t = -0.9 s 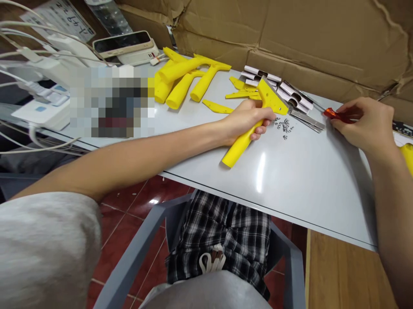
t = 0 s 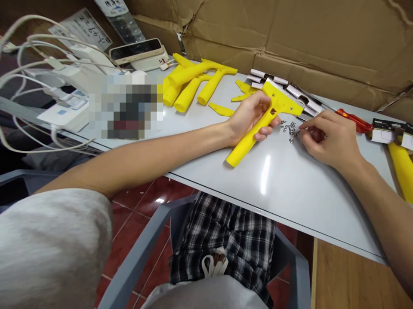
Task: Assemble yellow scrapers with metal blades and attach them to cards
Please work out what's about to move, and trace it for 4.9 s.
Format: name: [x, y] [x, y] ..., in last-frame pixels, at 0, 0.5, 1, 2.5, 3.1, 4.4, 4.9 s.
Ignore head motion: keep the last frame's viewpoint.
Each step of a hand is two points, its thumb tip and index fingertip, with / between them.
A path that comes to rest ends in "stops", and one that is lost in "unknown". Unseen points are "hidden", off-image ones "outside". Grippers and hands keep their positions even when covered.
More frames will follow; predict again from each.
yellow scraper with metal blade: [263, 123] [270, 120] [264, 120] [270, 130] [267, 127] [267, 122] [273, 113]
left hand: [280, 92]/[274, 107] [286, 97]/[287, 98] [281, 103]/[277, 100] [295, 123]/[295, 115] [290, 115]/[289, 115] [274, 127]/[291, 107] [268, 126]/[283, 124]
right hand: [303, 134]/[300, 131] [301, 137]/[295, 133] [313, 125]/[311, 124] [296, 123]/[303, 120] [295, 128]/[295, 115] [287, 131]/[297, 113] [289, 130]/[297, 116]

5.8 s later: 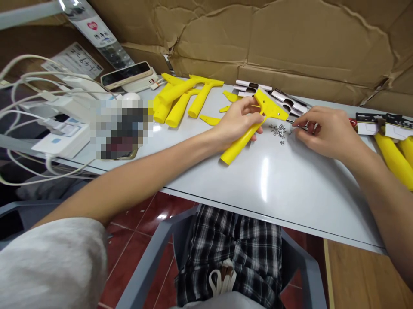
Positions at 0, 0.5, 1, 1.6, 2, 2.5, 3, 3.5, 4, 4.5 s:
yellow scraper with metal blade: [256, 125] [255, 131] [261, 142] [260, 149] stops
small metal screw: hidden [289, 133] [298, 114] hidden hidden hidden hidden hidden hidden hidden
left hand: [265, 118]/[270, 107] [265, 120]/[264, 109] [274, 134]/[271, 123] [274, 145]/[275, 133] [276, 148]/[274, 133] [280, 150]/[275, 135] [278, 150]/[274, 136] [276, 151]/[273, 134] [277, 152]/[277, 136] [272, 152]/[276, 135]
right hand: [296, 133]/[292, 128] [296, 134]/[292, 133] [303, 120]/[297, 116] [285, 131]/[280, 130] [282, 133]/[281, 131] [278, 134]/[284, 130] [281, 133]/[283, 134] [279, 132]/[284, 132] [278, 137]/[286, 134] [279, 135]/[289, 131]

